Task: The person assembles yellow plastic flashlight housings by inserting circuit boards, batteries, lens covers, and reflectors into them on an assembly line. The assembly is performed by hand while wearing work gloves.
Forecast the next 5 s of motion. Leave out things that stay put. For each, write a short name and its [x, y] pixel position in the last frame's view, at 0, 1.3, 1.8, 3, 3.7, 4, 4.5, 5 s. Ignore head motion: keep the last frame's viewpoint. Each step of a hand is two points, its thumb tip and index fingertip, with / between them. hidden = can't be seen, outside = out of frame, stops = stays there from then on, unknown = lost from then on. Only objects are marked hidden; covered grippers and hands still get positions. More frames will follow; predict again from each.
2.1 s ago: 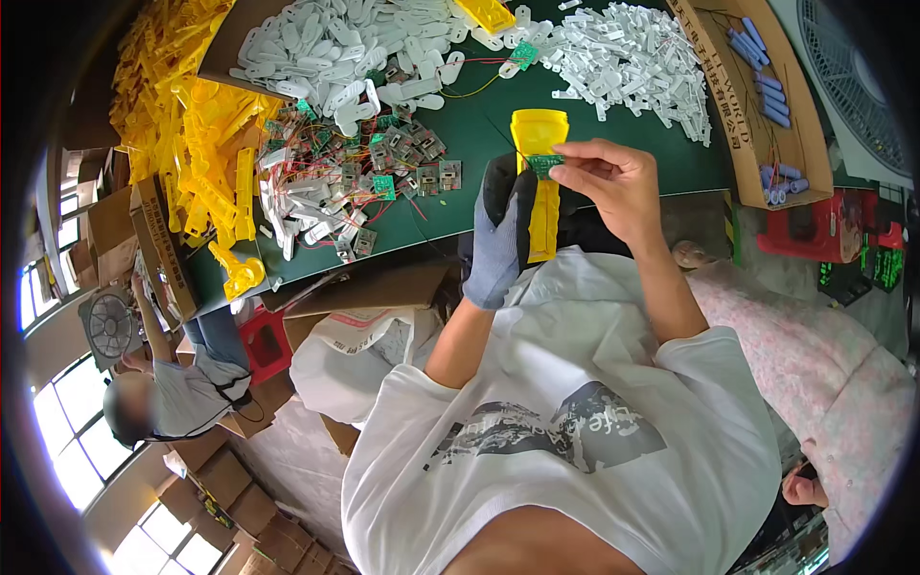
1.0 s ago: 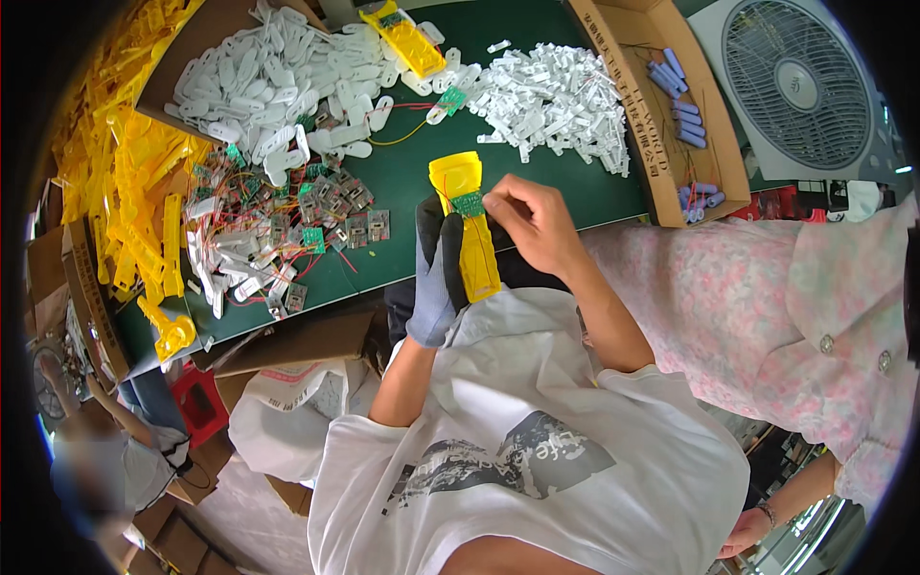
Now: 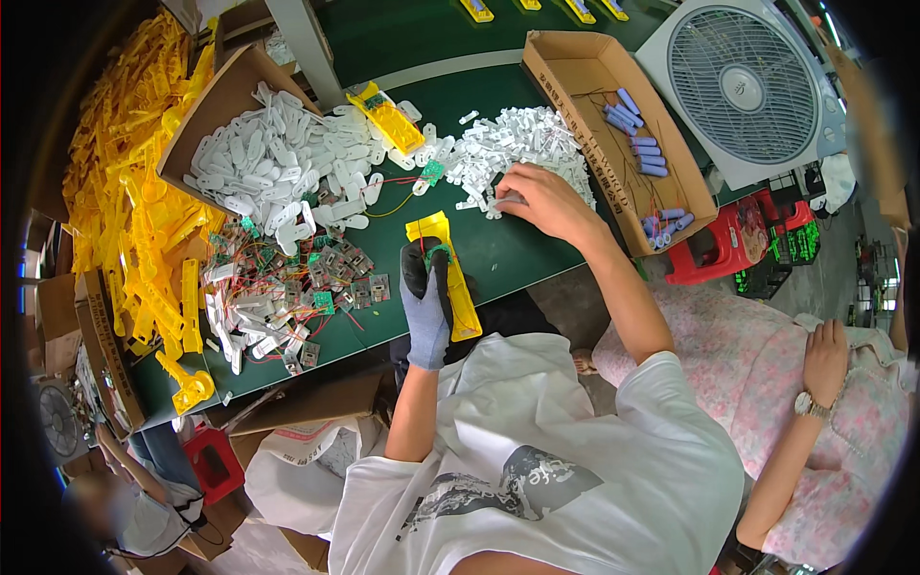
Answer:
yellow flashlight housing: [447, 276] [467, 268] [464, 272] [459, 261] [451, 78] [442, 90] [452, 88] [452, 88]
green circuit board with wires: [437, 254] [463, 247] [462, 249] [449, 242] [446, 70] [427, 76] [438, 73] [438, 73]
small white plastic switch piece: [497, 203] [477, 242] [475, 247] hidden hidden hidden hidden hidden
yellow flashlight housing: [191, 305] [191, 305] [191, 305] [191, 305] [191, 305] [197, 296] [194, 288] [257, 322]
left hand: [441, 252]/[438, 245] [458, 252]/[457, 236] [459, 256]/[456, 244] [456, 249]/[449, 229] [194, 336]/[174, 334] [210, 325]/[187, 319] [214, 312]/[199, 310] [259, 370]/[228, 338]
right hand: [504, 205]/[510, 193] [477, 252]/[476, 238] [473, 261]/[473, 239] [481, 288]/[470, 230] [457, 97]/[471, 73] [454, 129]/[464, 98] [418, 214]/[416, 195] [404, 267]/[391, 237]

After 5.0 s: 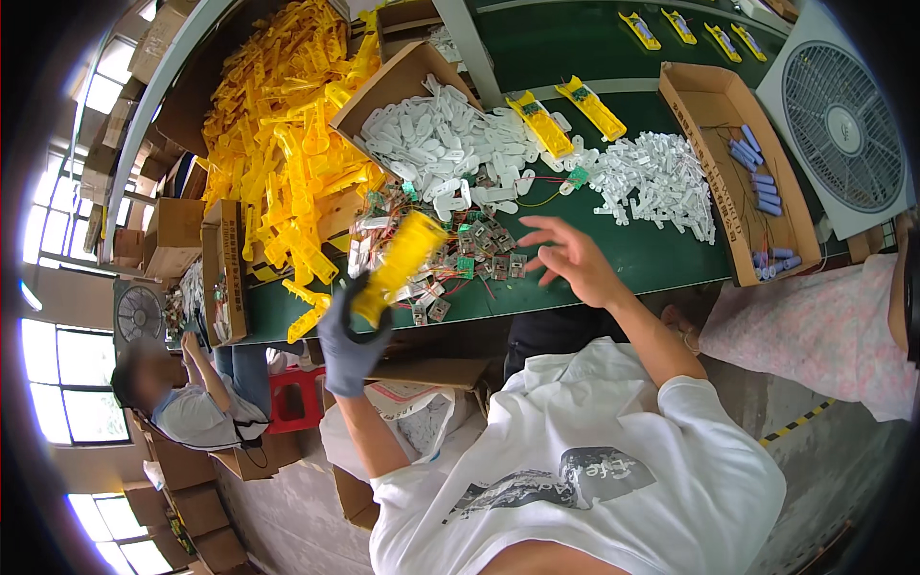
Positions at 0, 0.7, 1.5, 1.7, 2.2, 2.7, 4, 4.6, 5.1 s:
yellow flashlight housing: [398, 267] [458, 301] [483, 236] [492, 251] [512, 278] [512, 253] [573, 226] [534, 166] [506, 162]
white LED module wired to green circuit board: hidden [493, 194] [565, 262] [575, 267] [579, 260] [563, 254] [597, 257] [620, 266] [626, 273]
left hand: [385, 312]/[365, 277] [443, 310]/[448, 285] [487, 264]/[454, 232] [504, 280]/[463, 255] [529, 293]/[499, 259] [503, 267]/[506, 249] [544, 221]/[570, 210] [507, 166]/[518, 150] [479, 163]/[494, 159]
right hand: [538, 251]/[531, 224] [511, 204]/[511, 190] [567, 276]/[560, 258] [578, 274]/[572, 253] [575, 269]/[572, 255] [577, 279]/[557, 244] [605, 290]/[598, 227] [603, 287]/[612, 245] [601, 298]/[628, 260]

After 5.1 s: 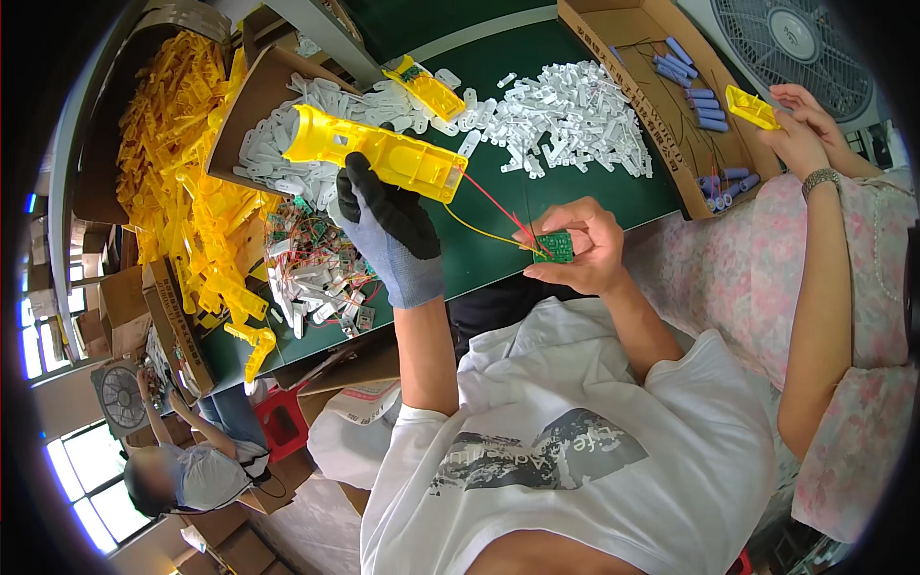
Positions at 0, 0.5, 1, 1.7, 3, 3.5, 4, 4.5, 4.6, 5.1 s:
yellow flashlight housing: [378, 152] [369, 132] [435, 210] [486, 231] [492, 232] [493, 231] [491, 232] [470, 229] stops
white LED module wired to green circuit board: [546, 244] [552, 230] [523, 208] [504, 216] [492, 214] [490, 214] [487, 213] [462, 210] stops
left hand: [345, 166]/[366, 152] [351, 145]/[364, 130] [432, 214]/[395, 176] [485, 223]/[472, 202] [464, 226]/[473, 205] [465, 225]/[477, 205] [470, 224]/[479, 203] [455, 219]/[469, 206] [455, 218]/[463, 200] [455, 216]/[450, 196]
right hand: [526, 274]/[549, 226] [535, 254]/[543, 218] [528, 223]/[526, 233] [513, 223]/[512, 211] [504, 220]/[505, 210] [500, 217]/[501, 211] [498, 214]/[502, 208] [481, 146]/[468, 135] [477, 146]/[466, 139] [491, 160]/[480, 149]

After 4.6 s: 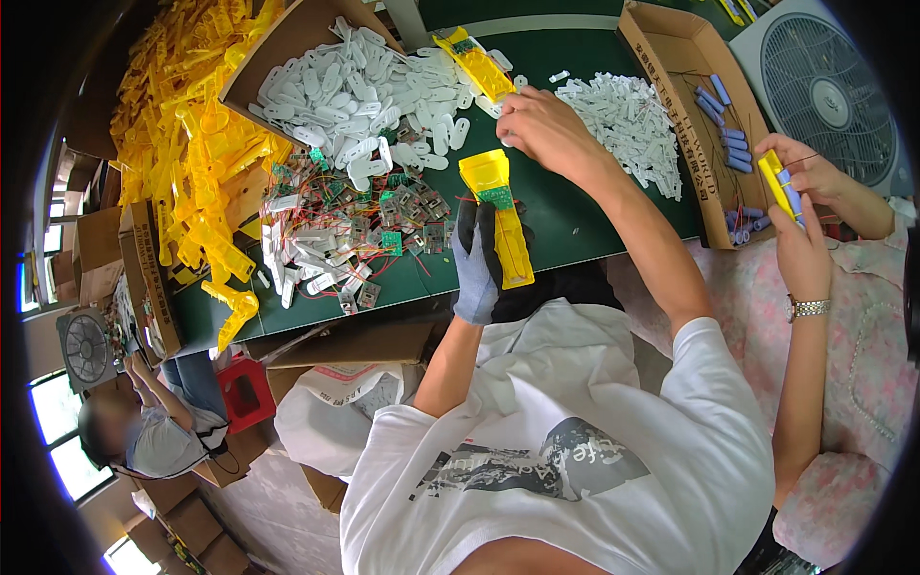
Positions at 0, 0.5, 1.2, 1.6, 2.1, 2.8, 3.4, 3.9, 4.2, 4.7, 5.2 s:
yellow flashlight housing: [499, 218] [498, 221] [500, 223] [506, 223] [514, 223] [516, 224] [509, 214] [549, 37] [527, 38] [533, 48] [533, 48]
white LED module wired to green circuit board: [494, 197] [492, 198] [494, 198] [501, 200] [511, 203] [518, 209] [508, 204] [557, 40] [529, 36] stops
small white plastic switch piece: [507, 139] [513, 147] [525, 204] [535, 216] [529, 199] [529, 208] hidden hidden hidden hidden hidden
yellow flashlight housing: [236, 321] [236, 321] [236, 321] [236, 321] [236, 321] [236, 321] [236, 321] [236, 321] [239, 313] [261, 301] [508, 203]
left hand: [485, 204]/[494, 187] [486, 201]/[482, 180] [493, 203]/[488, 190] [503, 201]/[499, 192] [509, 209]/[500, 193] [516, 218]/[511, 203] [514, 216]/[489, 185] [297, 291]/[278, 276] [237, 299]/[226, 312] [252, 293]/[217, 293] [385, 221]/[358, 191]
right hand: [513, 134]/[503, 126] [522, 152]/[513, 138] [512, 191]/[514, 186] [539, 209]/[541, 200] [525, 223]/[521, 186] [532, 227]/[527, 193] [525, 238]/[529, 177] [542, 59]/[554, 21] [526, 47]/[542, 17] [484, 174]/[485, 147] [510, 204]/[510, 163]

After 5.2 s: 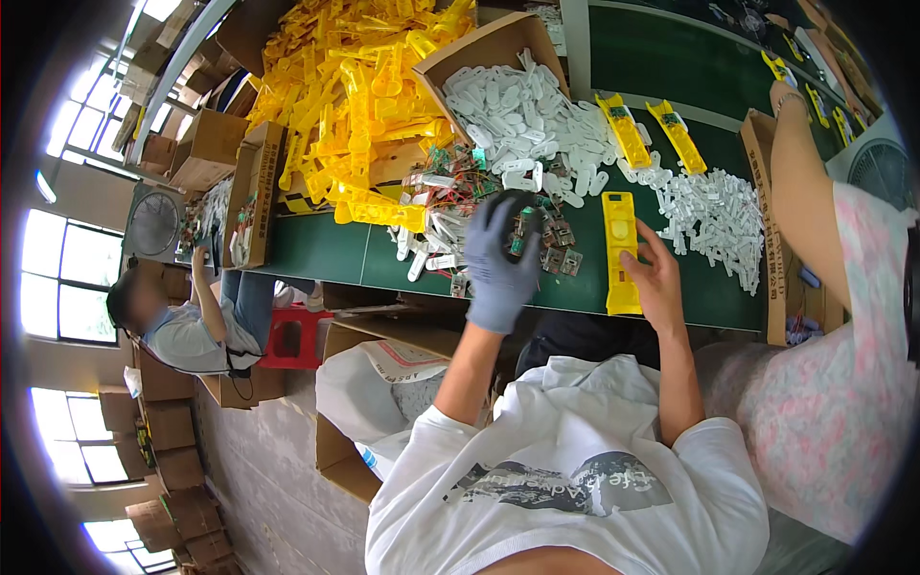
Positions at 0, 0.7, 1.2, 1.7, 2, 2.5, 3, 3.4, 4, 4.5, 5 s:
yellow flashlight housing: [621, 253] [643, 233] stops
yellow flashlight housing: [379, 214] [335, 222] [514, 375] [480, 339] [494, 318] [477, 273] [553, 177] [539, 154] [539, 138] [550, 174] [560, 215]
white LED module wired to green circuit board: hidden hidden [448, 175] [454, 129] [481, 76] [489, 21] [594, 34] [594, 116] [586, 189] [575, 247] [608, 262]
white LED module wired to green circuit board: hidden hidden [433, 183] [427, 158] [486, 114] [532, 83] [639, 101] [619, 176] hidden hidden hidden
left hand: [524, 230]/[512, 197] [310, 219]/[314, 202] [509, 352]/[520, 346] [458, 319]/[490, 310] [478, 303]/[494, 288] [476, 260]/[475, 243] [578, 177]/[559, 142] [567, 164]/[555, 128] [560, 143]/[550, 108] [551, 144]/[557, 140] [530, 198]/[537, 172]
right hand: [622, 254]/[630, 222] [537, 182]/[545, 176] [452, 192]/[458, 175] [449, 146]/[456, 132] [467, 119]/[471, 108] [493, 36]/[490, 25] [603, 46]/[589, 36] [595, 132]/[591, 115] [584, 215]/[575, 181] [594, 264]/[588, 246] [600, 262]/[587, 223]

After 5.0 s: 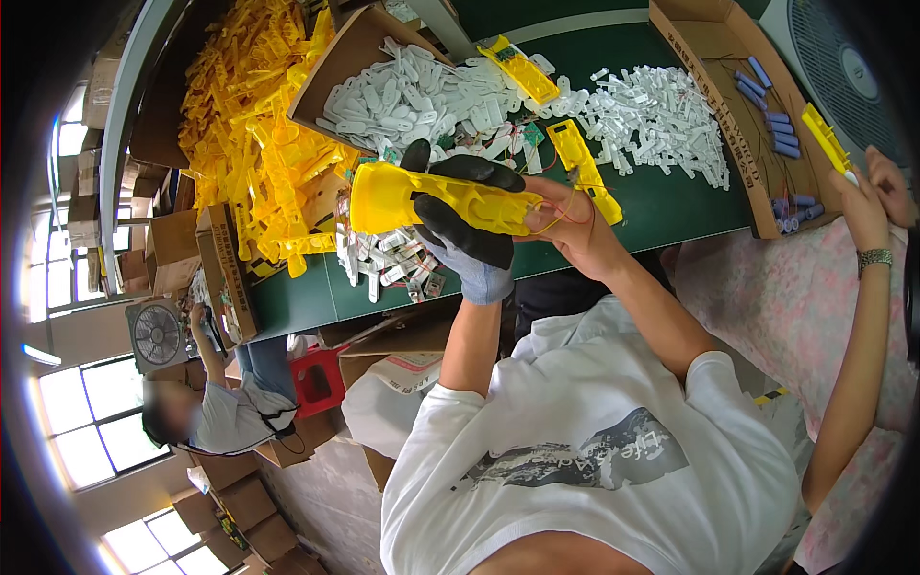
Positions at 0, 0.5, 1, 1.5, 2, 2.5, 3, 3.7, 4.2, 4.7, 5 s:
yellow flashlight housing: [446, 201] [474, 191] [493, 151] [430, 160] [517, 321] [375, 301] [397, 89] [479, 223] [518, 211] [533, 215] [535, 213]
white LED module wired to green circuit board: [540, 217] [550, 211] [596, 204] [586, 216] [511, 126] [490, 155] [489, 221] [491, 190] [521, 196] [530, 192] [533, 191]
left hand: [412, 196]/[423, 160] [459, 173]/[466, 167] [450, 114]/[488, 106] [392, 127]/[422, 118] [528, 292]/[531, 239] [384, 284]/[346, 219] [385, 75]/[391, 54] [427, 204]/[472, 192] [487, 194]/[513, 192] [513, 204]/[526, 193] [515, 200]/[530, 188]
right hand: [529, 221]/[505, 184] [538, 246]/[492, 192] [586, 228]/[574, 170] [598, 219]/[577, 188] [519, 122]/[514, 107] [514, 152]/[505, 133] [494, 243]/[493, 218] [507, 187]/[496, 163] [533, 201]/[531, 188] [542, 196]/[540, 181] [547, 195]/[543, 182]

